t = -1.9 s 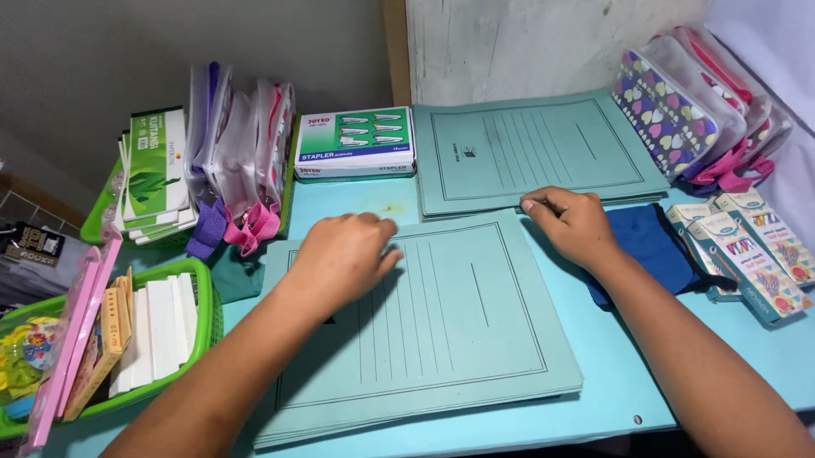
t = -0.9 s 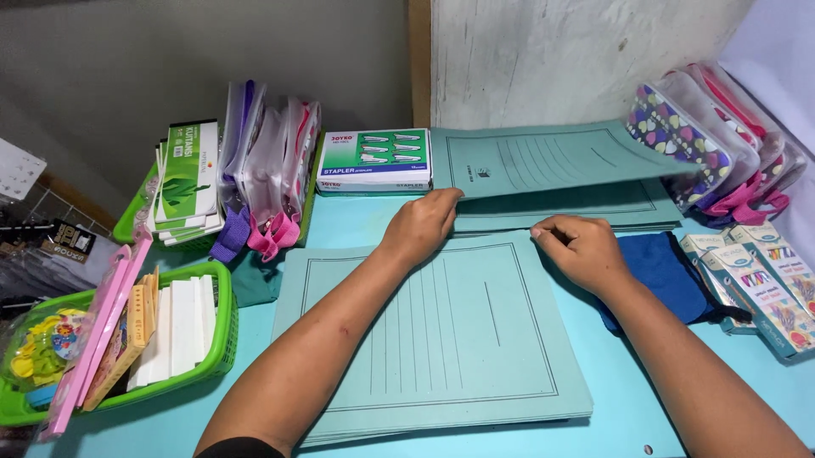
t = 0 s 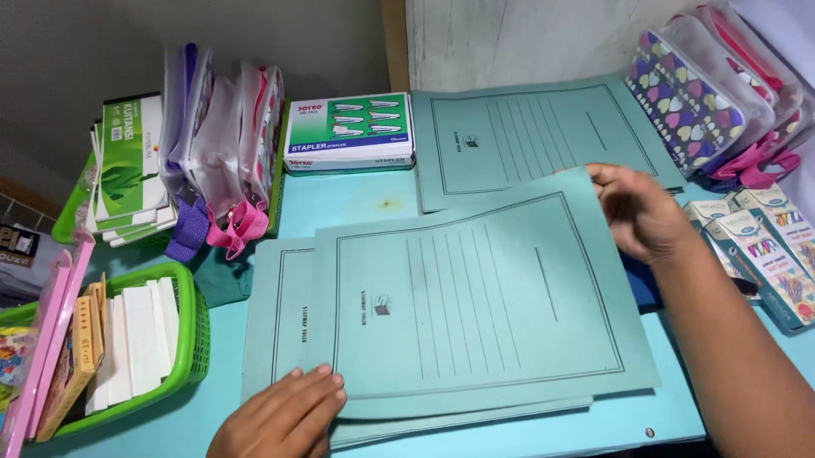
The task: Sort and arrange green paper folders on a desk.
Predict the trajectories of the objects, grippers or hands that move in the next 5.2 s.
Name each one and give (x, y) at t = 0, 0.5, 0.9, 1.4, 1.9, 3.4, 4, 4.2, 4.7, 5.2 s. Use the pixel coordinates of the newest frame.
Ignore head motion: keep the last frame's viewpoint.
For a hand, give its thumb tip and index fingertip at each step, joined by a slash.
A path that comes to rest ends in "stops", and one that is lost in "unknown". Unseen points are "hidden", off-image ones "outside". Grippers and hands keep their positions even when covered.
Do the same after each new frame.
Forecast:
green paper folder: (474, 298) (450, 302) (451, 295) (443, 289) (441, 278) (428, 306) (415, 312) (409, 313) stops
left hand: (324, 414)/(337, 392) (332, 453)/(337, 434) (326, 447)/(335, 426) (272, 354)/(270, 333) (252, 288)/(260, 279) (285, 285)/(264, 262) (283, 293)/(256, 250) (278, 294)/(258, 248) stops
right hand: (624, 166)/(577, 176) (570, 213)/(564, 201) (597, 204)/(591, 189) (546, 213)/(530, 187) (574, 162)/(529, 184) (525, 216)/(526, 188) (522, 211)/(527, 189) (527, 211)/(527, 195) (522, 220)/(513, 199) (521, 221)/(516, 209)

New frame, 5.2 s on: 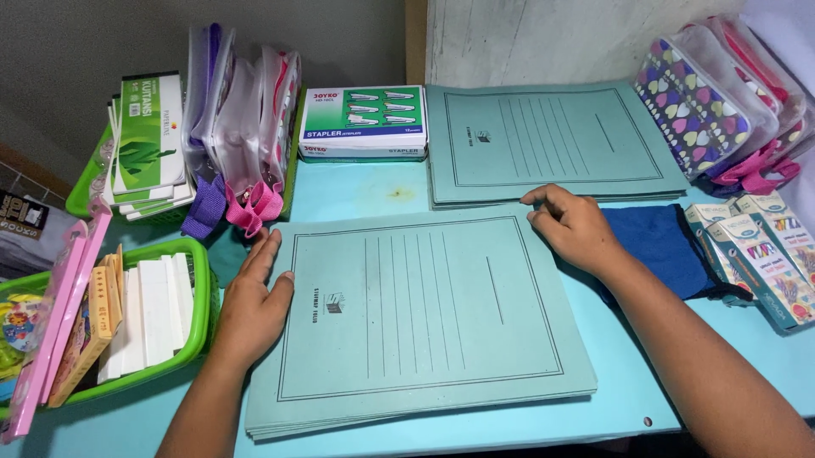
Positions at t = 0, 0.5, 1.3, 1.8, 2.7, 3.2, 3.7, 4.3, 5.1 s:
green paper folder: (418, 305) (418, 307) (422, 310) (420, 310) (427, 321) stops
green paper folder: (548, 137) (548, 137) (548, 137) (548, 137) (543, 135) (543, 118) (557, 164) (478, 222) (477, 233)
left hand: (288, 277)/(274, 230) (287, 278)/(277, 233) (287, 277)/(281, 234) (288, 276)/(284, 237) (449, 201)/(453, 183) (431, 180)/(437, 163) (406, 179)/(421, 156) (340, 229)/(322, 205) (291, 237)/(283, 234)
right hand: (533, 215)/(527, 203) (529, 214)/(525, 205) (516, 215)/(512, 207) (521, 213)/(520, 205) (533, 197)/(533, 195) (535, 192)/(531, 192) (634, 151)/(597, 153) (600, 192)/(578, 151) (618, 197)/(618, 185)

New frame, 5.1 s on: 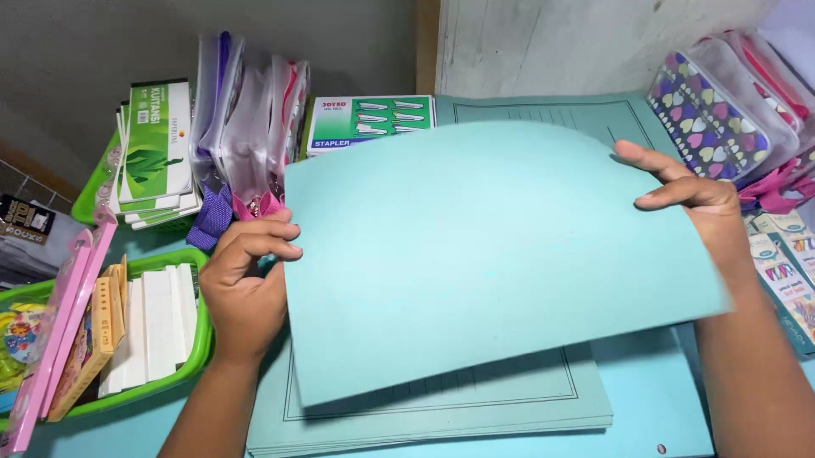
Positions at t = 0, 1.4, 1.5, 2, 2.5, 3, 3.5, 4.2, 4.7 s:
green paper folder: (490, 248) (460, 270) (462, 261) (461, 268) (454, 268) (458, 266) (437, 301) (429, 318) (430, 321)
left hand: (300, 250)/(292, 247) (378, 367)/(385, 336) (372, 336)/(382, 323) (344, 295)/(342, 292) (259, 244)/(254, 250) (313, 255)/(303, 245) (297, 271)/(276, 237) (307, 277)/(278, 239) (308, 280)/(280, 240)
right hand: (639, 214)/(639, 202) (593, 201)/(554, 210) (616, 183)/(563, 186) (643, 168)/(581, 171) (634, 169)/(566, 185) (576, 217)/(573, 189) (555, 266)/(545, 230) (548, 277)/(539, 204) (546, 274)/(540, 213)

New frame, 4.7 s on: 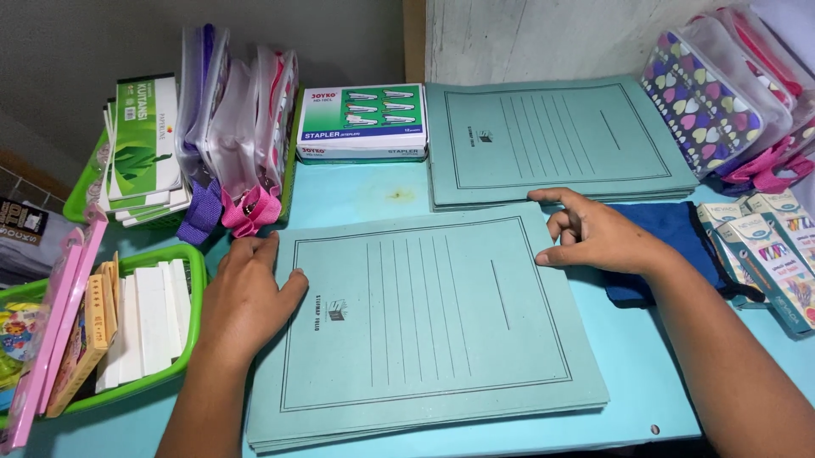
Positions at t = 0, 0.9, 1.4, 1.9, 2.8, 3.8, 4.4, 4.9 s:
green paper folder: (550, 137) (550, 137) (550, 137) (550, 137) (558, 109) (487, 249) (453, 299) (451, 306)
left hand: (300, 275)/(270, 235) (322, 266)/(284, 231) (342, 265)/(301, 251) (456, 202)/(458, 181) (446, 160)/(447, 154) (353, 333)/(359, 317) (314, 423)/(306, 412) (308, 417)/(288, 409)
right hand: (538, 262)/(531, 201) (531, 238)/(527, 206) (535, 222)/(535, 195) (553, 200)/(553, 191) (544, 205)/(543, 199) (648, 138)/(587, 153) (558, 197)/(541, 182) (564, 188)/(538, 189)

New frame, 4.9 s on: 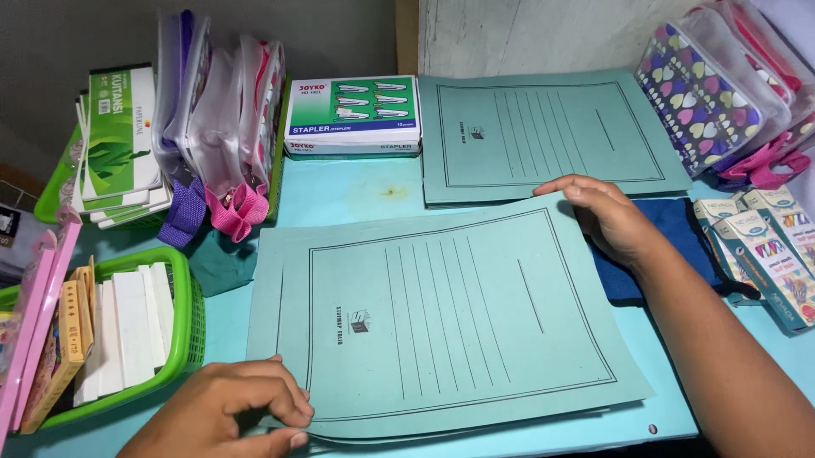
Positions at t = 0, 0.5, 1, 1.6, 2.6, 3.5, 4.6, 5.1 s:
green paper folder: (448, 316) (442, 309) (430, 329) (436, 328) (449, 323) (418, 326) stops
left hand: (300, 442)/(279, 434) (257, 257)/(267, 256) (211, 143)/(183, 113) (199, 97)/(169, 68) (270, 434)/(308, 399) (287, 352)/(265, 281) (264, 361)/(251, 284) (288, 367)/(257, 284)
right hand: (565, 191)/(536, 192) (597, 159)/(536, 197) (580, 170)/(559, 204) (613, 154)/(535, 193) (540, 227)/(530, 204) (532, 216)/(533, 204) (511, 233)/(542, 190) (509, 240)/(534, 206)

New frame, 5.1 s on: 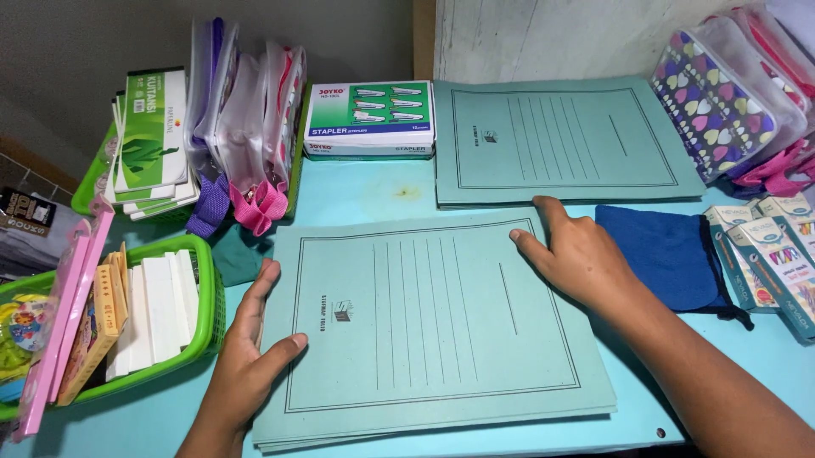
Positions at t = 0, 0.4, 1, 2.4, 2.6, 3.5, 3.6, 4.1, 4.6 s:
green paper folder: (558, 137) (558, 137) (558, 137) (471, 204) (455, 206) (452, 280) (453, 286) (414, 274) (431, 279)
left hand: (304, 345)/(278, 267) (299, 343)/(279, 268) (409, 300)/(420, 231) (399, 275)/(400, 261) (397, 283)/(396, 269) (394, 324)/(368, 326) (365, 275)/(352, 288) (209, 157)/(239, 191) (268, 244)/(273, 263)
right hand: (518, 233)/(544, 201) (530, 227)/(553, 201) (567, 202)/(562, 186) (498, 265)/(502, 247) (547, 239)/(541, 221) (606, 161)/(576, 180) (605, 164)/(576, 174) (601, 217)/(588, 193) (622, 196)/(614, 121)

